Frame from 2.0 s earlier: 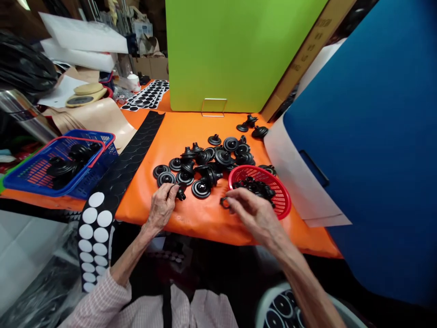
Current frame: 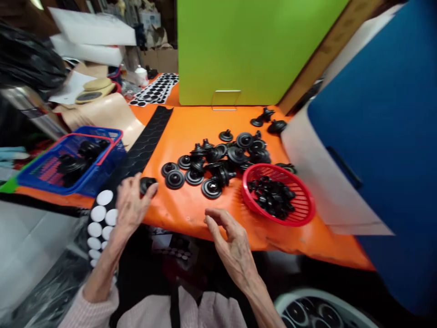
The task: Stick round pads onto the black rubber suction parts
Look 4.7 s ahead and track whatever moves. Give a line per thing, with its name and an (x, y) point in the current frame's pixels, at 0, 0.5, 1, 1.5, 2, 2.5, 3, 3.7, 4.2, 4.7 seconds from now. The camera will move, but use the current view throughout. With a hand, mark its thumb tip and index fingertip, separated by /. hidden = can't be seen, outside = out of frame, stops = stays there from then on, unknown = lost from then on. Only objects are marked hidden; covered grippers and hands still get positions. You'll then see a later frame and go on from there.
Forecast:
black rubber suction disc: (175, 179) (176, 178) (179, 198) (188, 207) (199, 210) (198, 210) (183, 190) (170, 180) stops
black rubber suction disc: (169, 169) (169, 169) (169, 169) (169, 169) (169, 169) (169, 169) (169, 169) (171, 164) (168, 188) (192, 206)
small black plastic cap: hidden hidden (263, 183) (224, 211) (210, 216) hidden hidden hidden hidden hidden
small black plastic cap: hidden hidden hidden hidden hidden hidden hidden (240, 193) (220, 209) (205, 210)
left hand: (156, 185)/(147, 176) (179, 183)/(179, 174) (186, 196)/(178, 190) (189, 209)/(188, 197) (201, 212)/(200, 198) (203, 218)/(202, 204) (189, 191)/(184, 183) (174, 169)/(169, 159) (183, 197)/(172, 183) (197, 213)/(195, 198)
right hand: (213, 215)/(209, 213) (251, 188)/(247, 187) (263, 187)/(260, 180) (223, 217)/(220, 205) (207, 220)/(206, 209) (205, 218)/(205, 212) (233, 198)/(227, 196) (240, 193)/(236, 190) (220, 211)/(216, 206) (203, 215)/(202, 205)

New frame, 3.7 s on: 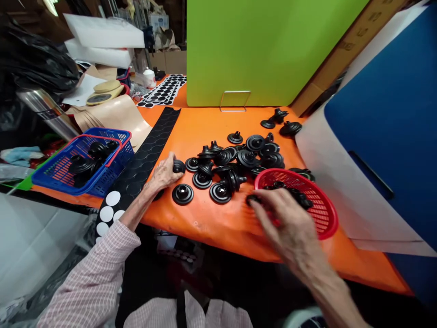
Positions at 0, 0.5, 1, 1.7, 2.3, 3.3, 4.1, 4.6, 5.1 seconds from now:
black rubber suction disc: (178, 167) (175, 191) (200, 212) (206, 213) (175, 179) stops
black rubber suction disc: (220, 192) (220, 192) (220, 192) (220, 192) (220, 192) (206, 204) (212, 214) (213, 215) (185, 190)
small black plastic cap: (252, 200) (228, 215) (214, 216) hidden hidden hidden hidden hidden hidden
left hand: (181, 172)/(176, 161) (190, 202)/(179, 187) (204, 220)/(203, 203) (209, 224)/(208, 211) (173, 180)/(161, 169) (210, 196)/(206, 198) (216, 214)/(214, 202) (218, 220)/(217, 207) (192, 191)/(184, 180)
right hand: (252, 200)/(247, 196) (228, 218)/(224, 211) (211, 222)/(209, 211) (207, 221)/(206, 215) (261, 192)/(260, 193) unknown

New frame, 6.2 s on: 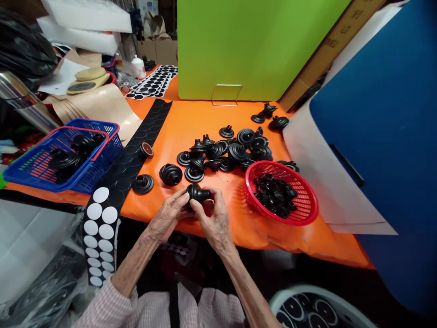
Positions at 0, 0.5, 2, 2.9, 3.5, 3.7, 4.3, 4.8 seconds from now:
black rubber suction disc: (195, 195) (191, 197) (185, 205) (189, 206) (196, 204) stops
left hand: (190, 194)/(198, 187) (189, 203)/(189, 187) (196, 214)/(189, 197) (193, 211)/(188, 199) (200, 211)/(199, 199) (202, 211)/(199, 199) (196, 209)/(192, 195) (194, 212)/(193, 199)
right hand: (193, 199)/(200, 191) (192, 193)/(199, 192) (263, 184)/(268, 186) (217, 212)/(212, 199) (205, 216)/(204, 205) (203, 219)/(201, 202) (199, 210)/(202, 196) (196, 212)/(200, 203)

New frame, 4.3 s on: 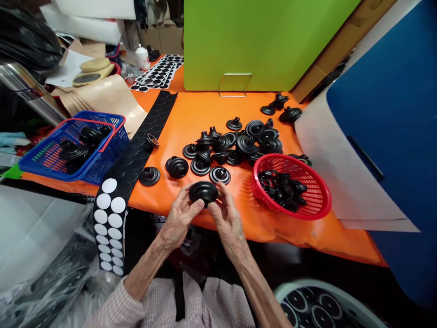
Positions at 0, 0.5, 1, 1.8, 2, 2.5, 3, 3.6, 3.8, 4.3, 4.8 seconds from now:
black rubber suction disc: (203, 192) (202, 194) (175, 163) (178, 153) stops
black rubber suction disc: (220, 176) (220, 176) (218, 175) (200, 189) (200, 189) (203, 191) (208, 192) (163, 157) (160, 151) (164, 157) (164, 157)
black rubber suction disc: (201, 166) (201, 166) (201, 166) (201, 166) (201, 166) (201, 166) (201, 166) (200, 166) (199, 166) (205, 190) (206, 189)
small black plastic cap: hidden hidden hidden (265, 178) (265, 176) (218, 195) hidden hidden hidden hidden hidden
left hand: (203, 201)/(199, 187) (202, 203)/(200, 191) (179, 167)/(168, 156) (197, 180)/(203, 184) (201, 185)/(205, 185) (206, 189)/(209, 186) (212, 198)/(211, 189) (170, 159)/(162, 150) (163, 150)/(155, 142) (206, 185)/(211, 186) (206, 184)/(211, 185)
right hand: (206, 202)/(210, 188) (204, 203)/(208, 195) (219, 175)/(221, 165) (265, 180)/(269, 182) (268, 179)/(273, 178) (214, 200)/(213, 192) (215, 198)/(215, 188) (201, 166)/(202, 164) (201, 160)/(204, 157) (242, 181)/(236, 177) (272, 173)/(268, 168)

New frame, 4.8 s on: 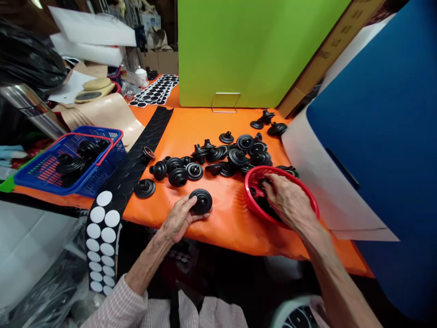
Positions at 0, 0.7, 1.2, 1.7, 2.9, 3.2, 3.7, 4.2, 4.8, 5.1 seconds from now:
black rubber suction disc: (200, 201) (201, 204) (203, 204) (204, 205) (176, 184) stops
black rubber suction disc: hidden hidden hidden hidden (209, 206) (195, 203) (199, 204) (200, 204) (201, 204) (194, 190)
small black plastic cap: hidden (221, 212) (213, 208) hidden hidden hidden hidden hidden hidden hidden
small black plastic cap: hidden hidden hidden hidden hidden hidden (257, 188) (209, 209) hidden hidden
left hand: (200, 196)/(205, 197) (202, 200)/(205, 199) (206, 203)/(209, 198) (209, 212)/(210, 201) (186, 199)/(188, 192) (195, 195)/(200, 199) (199, 200)/(203, 198) (201, 202)/(206, 198) (203, 211)/(205, 202) (202, 192)/(198, 184)
right hand: (262, 185)/(259, 180) (221, 215)/(218, 207) (211, 212)/(209, 200) (209, 210)/(210, 202) (215, 209)/(213, 207) (250, 190)/(247, 186) (251, 190)/(249, 184) (208, 213)/(205, 203) (205, 210)/(207, 206) (216, 184)/(214, 179)

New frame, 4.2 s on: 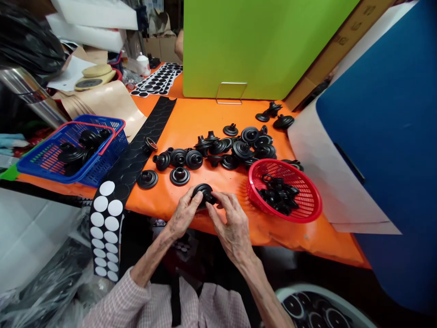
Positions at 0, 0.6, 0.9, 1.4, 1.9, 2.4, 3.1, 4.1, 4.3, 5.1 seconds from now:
black rubber suction disc: (203, 195) (204, 194) (197, 182) (193, 177) stops
black rubber suction disc: hidden hidden hidden (220, 172) (206, 194) (209, 195) (213, 197) (215, 189) (216, 194) (213, 188)
small black plastic cap: hidden hidden hidden hidden hidden (258, 179) (224, 202) (218, 194) (218, 200) hidden
left hand: (204, 193)/(209, 189) (207, 201)/(209, 192) (205, 182)/(201, 175) (199, 180)/(195, 172) (202, 186)/(209, 188) (211, 192)/(212, 189) (216, 196)/(219, 190) (216, 196)/(213, 188) (215, 199)/(212, 191) (196, 157)/(196, 150)
right hand: (211, 204)/(208, 194) (208, 200)/(210, 197) (220, 175)/(217, 170) (223, 175)/(219, 181) (269, 176)/(265, 173) (259, 180)/(259, 173) (221, 208)/(219, 197) (216, 200)/(217, 191) (215, 204)/(220, 191) (213, 187)/(216, 181)

